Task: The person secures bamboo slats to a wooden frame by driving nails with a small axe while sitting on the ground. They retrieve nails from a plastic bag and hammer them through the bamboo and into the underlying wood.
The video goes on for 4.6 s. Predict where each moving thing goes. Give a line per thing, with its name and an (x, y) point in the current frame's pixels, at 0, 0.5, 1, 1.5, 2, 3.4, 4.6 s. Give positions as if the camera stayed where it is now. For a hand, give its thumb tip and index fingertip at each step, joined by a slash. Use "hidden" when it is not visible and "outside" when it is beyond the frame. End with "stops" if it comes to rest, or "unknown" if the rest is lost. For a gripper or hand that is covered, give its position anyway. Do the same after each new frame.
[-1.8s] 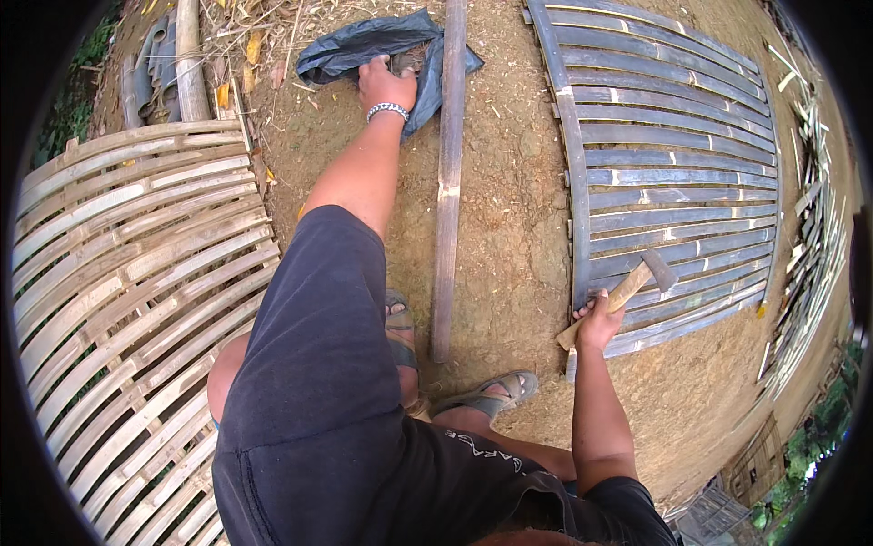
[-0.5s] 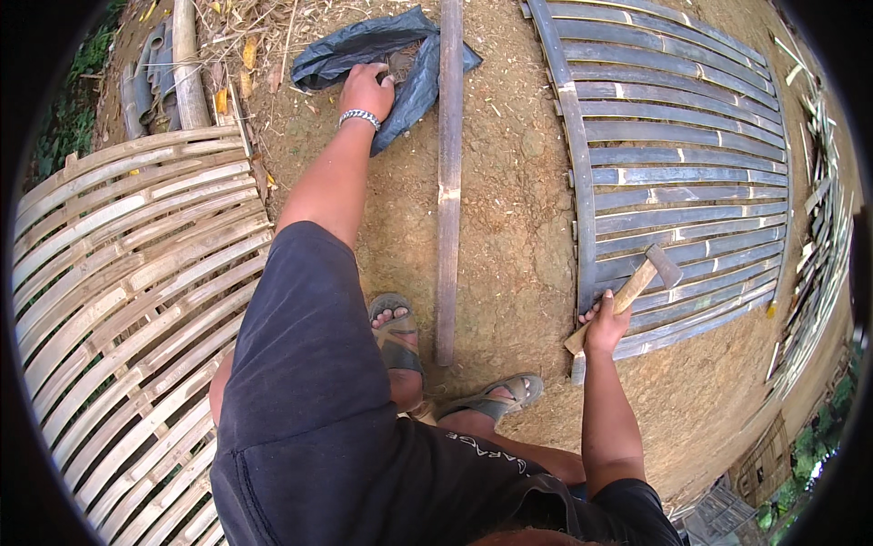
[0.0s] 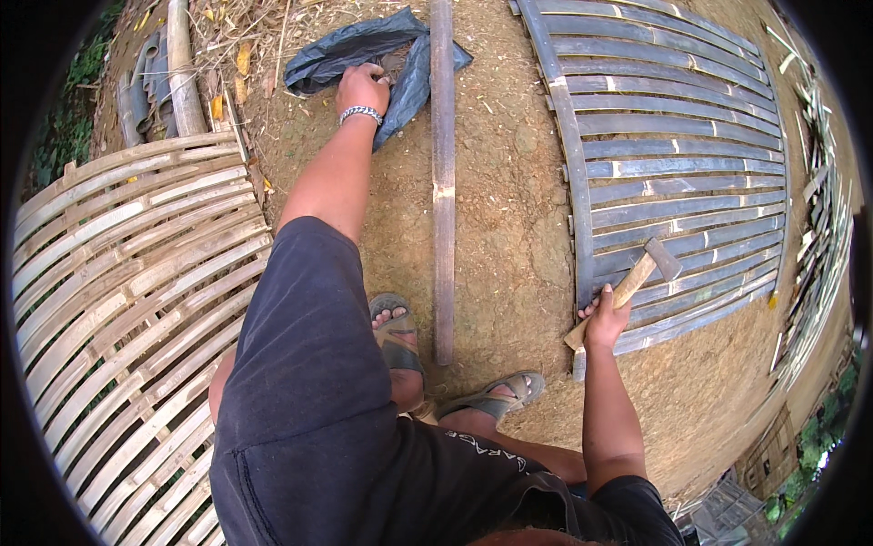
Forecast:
small metal nail: (382, 79) hidden hidden hidden (543, 242) (566, 238) (578, 245)
left hand: (385, 76)/(379, 72) (386, 70)/(378, 73) (357, 65)/(354, 67) (464, 105)/(462, 105) (549, 236)/(546, 233) (566, 240)/(564, 236) (575, 245)/(576, 240)

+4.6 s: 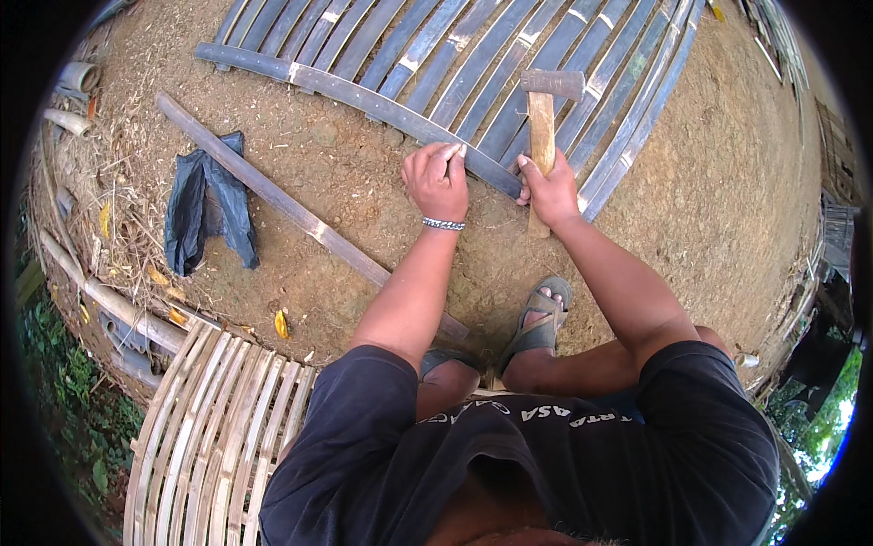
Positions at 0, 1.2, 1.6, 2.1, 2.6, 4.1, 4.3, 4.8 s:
small axe with wooden handle: (543, 126) (500, 169) (516, 163) (530, 140) (524, 172) (516, 175) (573, 239) (512, 152)
left hand: (459, 152)/(454, 148) (457, 154)/(456, 155) (461, 152)/(460, 153) (398, 93)/(386, 72) (426, 67)/(409, 46) (423, 70)/(421, 53) stops
right hand: (519, 159)/(528, 156) (530, 208)/(527, 178) (527, 201)/(529, 175) (510, 178)/(520, 176) (524, 205)/(527, 177) (555, 194)/(541, 174) (556, 206)/(544, 189) (555, 173)/(550, 159)

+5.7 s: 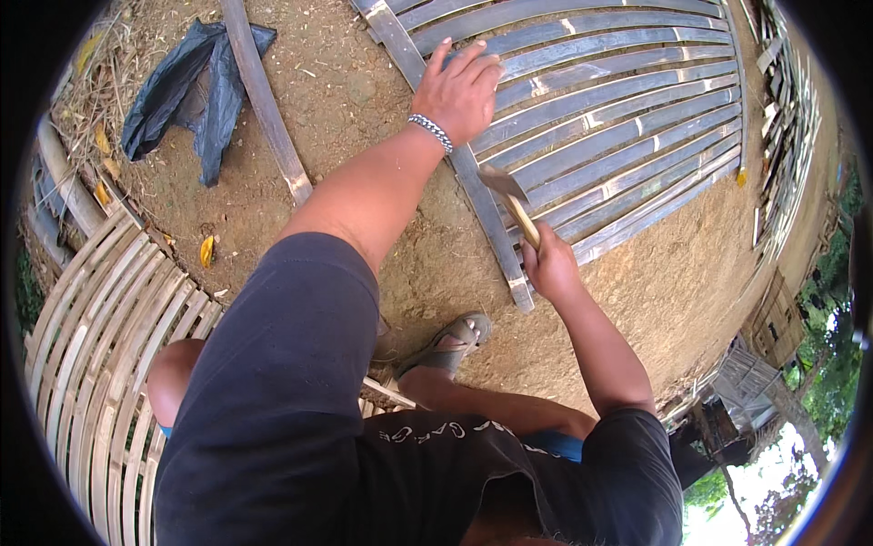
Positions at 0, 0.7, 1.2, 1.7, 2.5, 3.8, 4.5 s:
small axe with wooden handle: (516, 209) (561, 211) (538, 168) (539, 176) (530, 155) (539, 156) (528, 155)
left hand: (487, 86)/(497, 70) (465, 111)/(461, 84) (476, 186)/(462, 182) (473, 188)/(458, 174) (481, 192)/(461, 188) (220, 82)/(218, 81) (208, 83)/(207, 80)
right hand: (527, 239)/(531, 222) (531, 239)/(538, 236) (502, 185)/(506, 184) (500, 190)/(508, 186) (487, 183)/(511, 182) (498, 180)/(527, 177) (491, 180)/(518, 173)

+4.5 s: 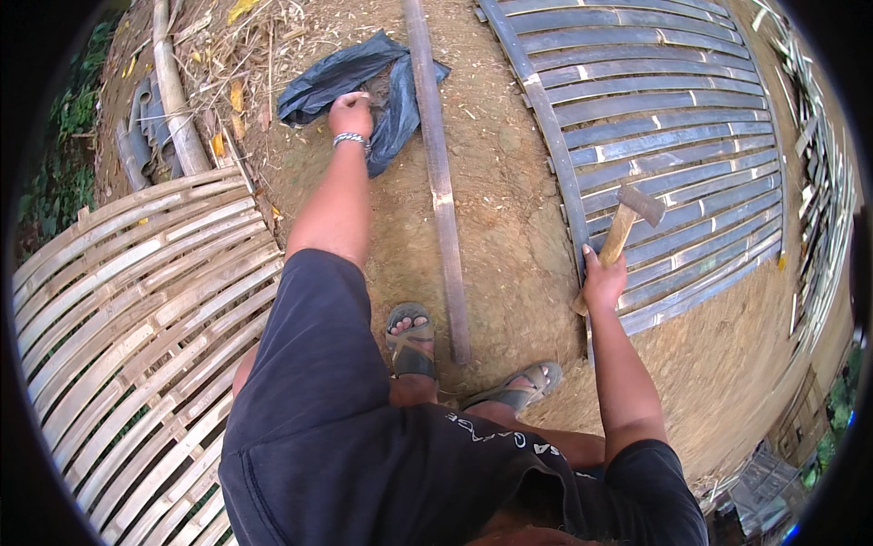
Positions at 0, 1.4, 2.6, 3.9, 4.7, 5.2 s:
small metal nail: (368, 98) (374, 78) (368, 93) (569, 238) (583, 251) (583, 253)
left hand: (366, 94)/(363, 93) (373, 82)/(369, 76) (371, 95)/(365, 88) (563, 240)/(571, 233) (576, 249)/(577, 246) (578, 252)/(580, 248)

